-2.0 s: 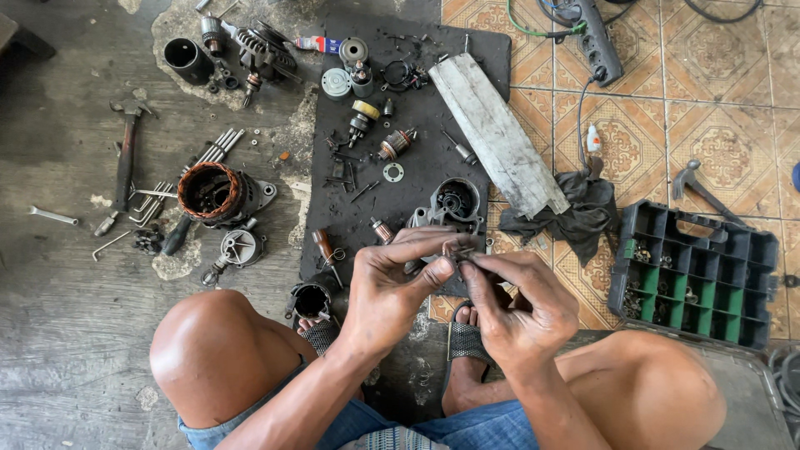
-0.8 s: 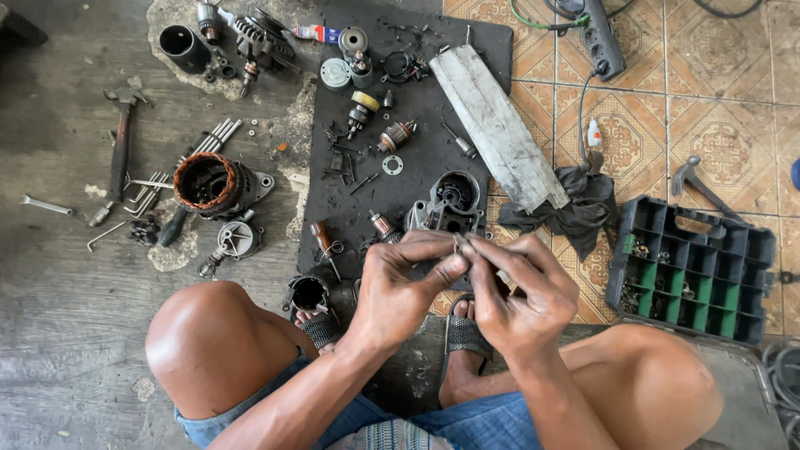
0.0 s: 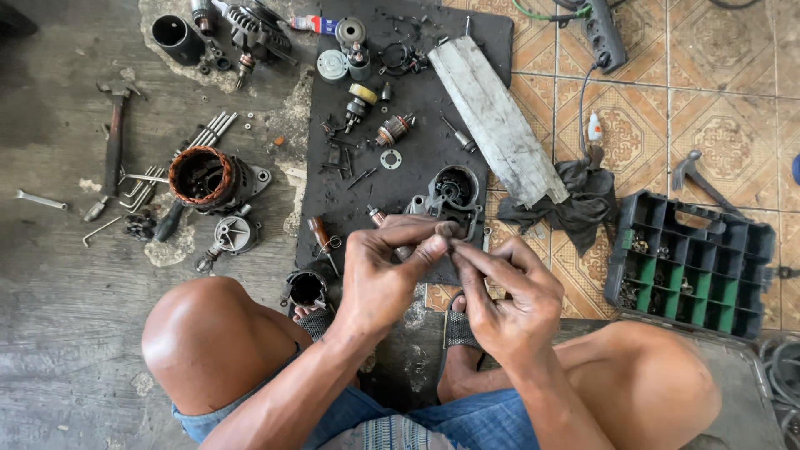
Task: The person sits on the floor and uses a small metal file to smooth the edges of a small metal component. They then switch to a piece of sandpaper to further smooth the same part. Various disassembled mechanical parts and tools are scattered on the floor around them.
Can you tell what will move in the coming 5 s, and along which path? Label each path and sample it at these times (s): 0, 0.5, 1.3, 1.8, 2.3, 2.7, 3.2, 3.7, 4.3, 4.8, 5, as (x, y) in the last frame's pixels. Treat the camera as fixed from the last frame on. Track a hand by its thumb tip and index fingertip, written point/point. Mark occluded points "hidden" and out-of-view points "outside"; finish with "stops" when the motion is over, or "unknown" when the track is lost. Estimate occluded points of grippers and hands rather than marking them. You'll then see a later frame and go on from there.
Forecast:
small copper-colored metal component: (446, 230) (449, 233) (444, 228) (440, 235) (440, 230) (439, 226) (434, 222) (431, 212) (444, 233) (453, 241) (456, 246)
folded piece of dark sandpaper: (470, 254) (474, 257) (475, 254) (474, 258) (476, 256) (478, 262) (470, 259) (460, 266) (502, 258) (498, 261) (494, 259)
left hand: (448, 240)/(451, 230) (451, 244)/(454, 234) (452, 242)/(453, 230) (454, 243)/(456, 231) (450, 239)/(453, 227) (450, 236)/(454, 226) (444, 229)/(448, 219) (434, 214)/(441, 206) (451, 239)/(456, 226) (459, 246)/(463, 231) (464, 259)/(465, 239)
right hand: (458, 259)/(447, 256) (460, 255)/(456, 246) (463, 239)/(449, 230) (457, 241)/(443, 234) (453, 239)/(442, 230) (455, 243)/(445, 234) (445, 240)/(437, 234) (440, 258)/(428, 250) (484, 246)/(478, 236) (481, 244)/(472, 236) (480, 249)/(470, 243)

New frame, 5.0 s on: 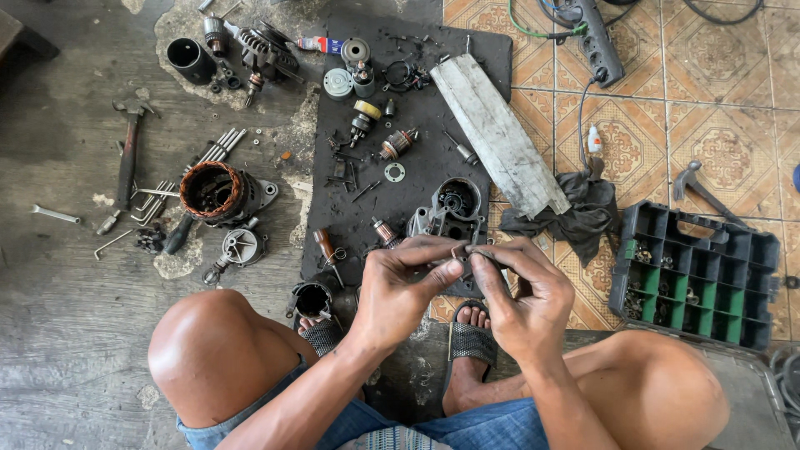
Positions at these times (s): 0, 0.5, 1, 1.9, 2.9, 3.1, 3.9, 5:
small copper-colored metal component: (459, 254) (457, 255) (458, 257) (453, 252) (453, 249) (451, 243) (452, 244) (452, 235)
folded piece of dark sandpaper: (496, 266) (498, 276) (476, 270) (472, 254) (473, 251) (479, 253) (475, 252) (483, 261)
left hand: (467, 266)/(468, 247) (464, 268)/(466, 249) (465, 272)/(464, 256) (464, 258)/(466, 254) (463, 253)/(465, 247) (467, 246)/(470, 244) (467, 244)/(472, 244) (459, 239)/(464, 237)
right hand: (482, 256)/(473, 251) (472, 257)/(468, 249) (473, 256)/(473, 252) (462, 237)/(457, 234) (462, 232)/(456, 230) (468, 238)/(455, 232) (461, 231)/(455, 228) (468, 245)/(457, 239)

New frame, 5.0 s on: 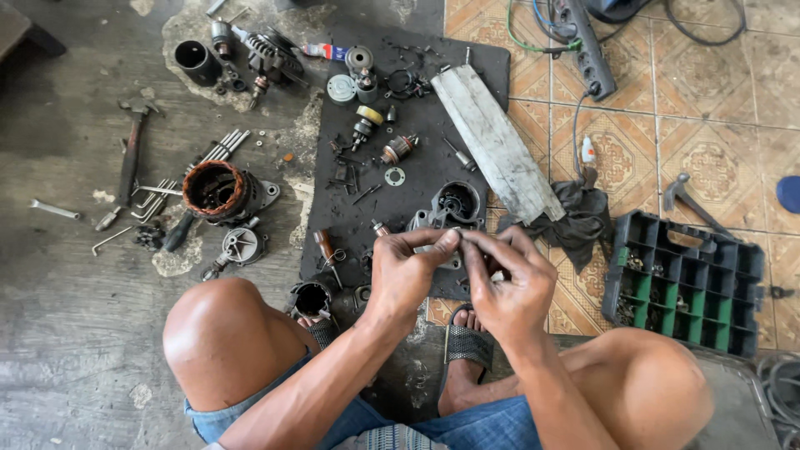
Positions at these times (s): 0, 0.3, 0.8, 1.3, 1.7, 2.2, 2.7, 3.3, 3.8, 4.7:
left hand: (462, 235)/(466, 233) (463, 235)/(469, 235) (464, 234)/(466, 237) (465, 235)/(468, 235) (463, 235)/(467, 237) (466, 242)/(471, 244) (462, 235)/(465, 237) (474, 239)/(479, 241) (472, 245)/(477, 247) (466, 235)/(468, 236)

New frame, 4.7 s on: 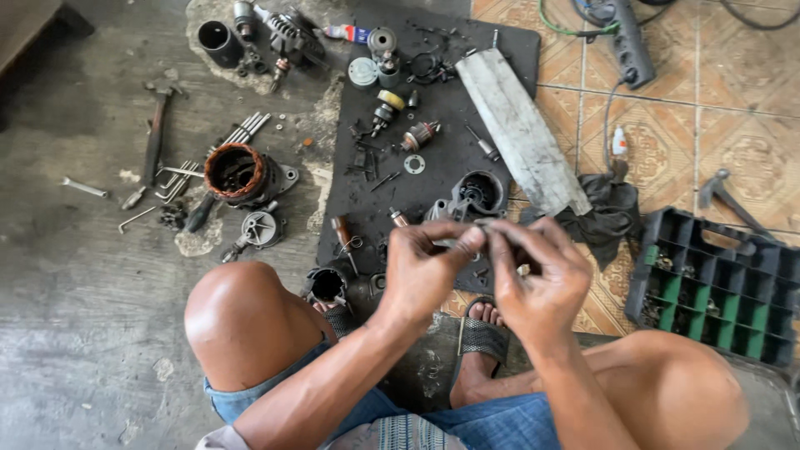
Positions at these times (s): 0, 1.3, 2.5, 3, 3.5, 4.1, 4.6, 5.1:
small copper-colored metal component: (478, 229) (463, 219) (462, 221) (488, 248) (496, 262) (497, 264) stops
folded piece of dark sandpaper: (514, 251) (504, 247) (544, 264) (527, 266) (538, 277) (536, 286) (537, 285) (544, 284)
left hand: (488, 230)/(489, 230) (473, 222)/(481, 226) (463, 219)/(472, 220) (487, 258)/(498, 243) (496, 274)/(502, 252) (493, 272)/(493, 258) (493, 271)/(492, 259) (502, 269)/(495, 274)
right hand: (495, 230)/(487, 226) (479, 224)/(477, 223) (527, 243)/(526, 238) (505, 263)/(516, 239) (501, 264)/(514, 248) (509, 269)/(515, 256) (510, 270)/(518, 257) (514, 267)/(529, 258)

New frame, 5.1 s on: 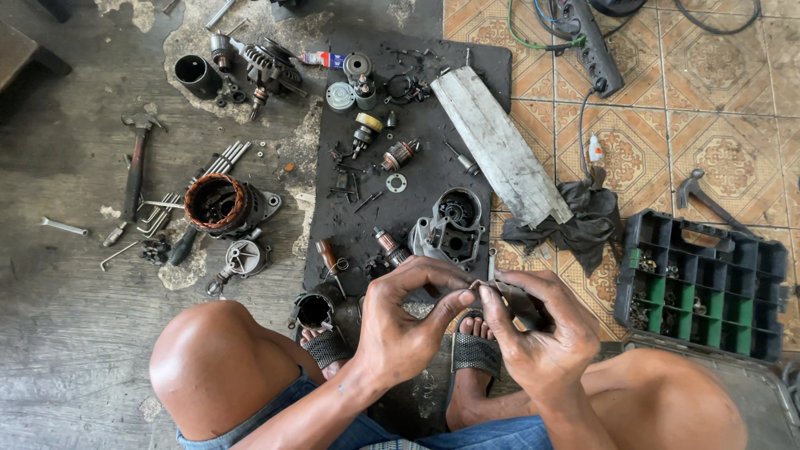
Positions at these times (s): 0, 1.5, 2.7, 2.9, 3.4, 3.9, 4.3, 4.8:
small copper-colored metal component: (475, 286) (477, 289) (458, 245) (455, 241) (460, 248) (466, 256) (465, 264) (475, 293)
folded piece of dark sandpaper: (518, 304) (517, 301) (493, 255) (494, 255) (505, 244) (509, 248) (533, 257) (543, 265)
left hand: (474, 292)/(468, 296) (481, 303)/(477, 281) (456, 256)/(454, 235) (452, 248)/(449, 231) (455, 252)/(454, 232) (464, 262)/(461, 241) (453, 281)/(458, 252) (450, 305)/(464, 277)
right hand: (488, 287)/(502, 278) (485, 289)/(499, 279) (461, 247)/(475, 230) (465, 245)/(473, 230) (473, 240)/(473, 227) (477, 248)/(482, 232) (509, 256)/(504, 241) (528, 251)/(531, 239)

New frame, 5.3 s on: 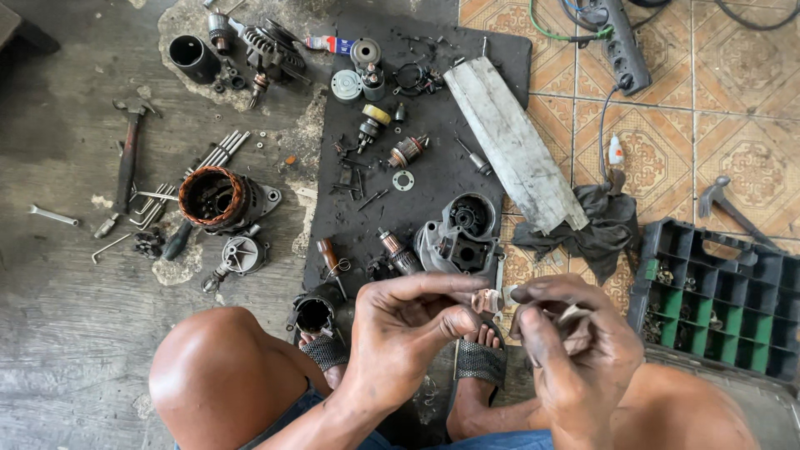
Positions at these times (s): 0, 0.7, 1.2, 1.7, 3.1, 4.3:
small copper-colored metal component: (488, 301) (496, 315) (496, 320) (499, 320) (491, 307) (474, 268)
folded piece of dark sandpaper: (566, 321) (546, 342) (550, 340) (550, 341) (520, 314) (488, 262)
left hand: (477, 321)/(485, 284) (487, 335)/(486, 300) (496, 344)/(492, 308) (498, 349)/(497, 309) (492, 325)/(496, 302) (476, 277)/(480, 265)
right hand: (531, 309)/(538, 298) (510, 324)/(520, 311) (511, 319)/(519, 312) (511, 322)/(522, 311) (510, 313)/(518, 305) (485, 253)/(484, 251)

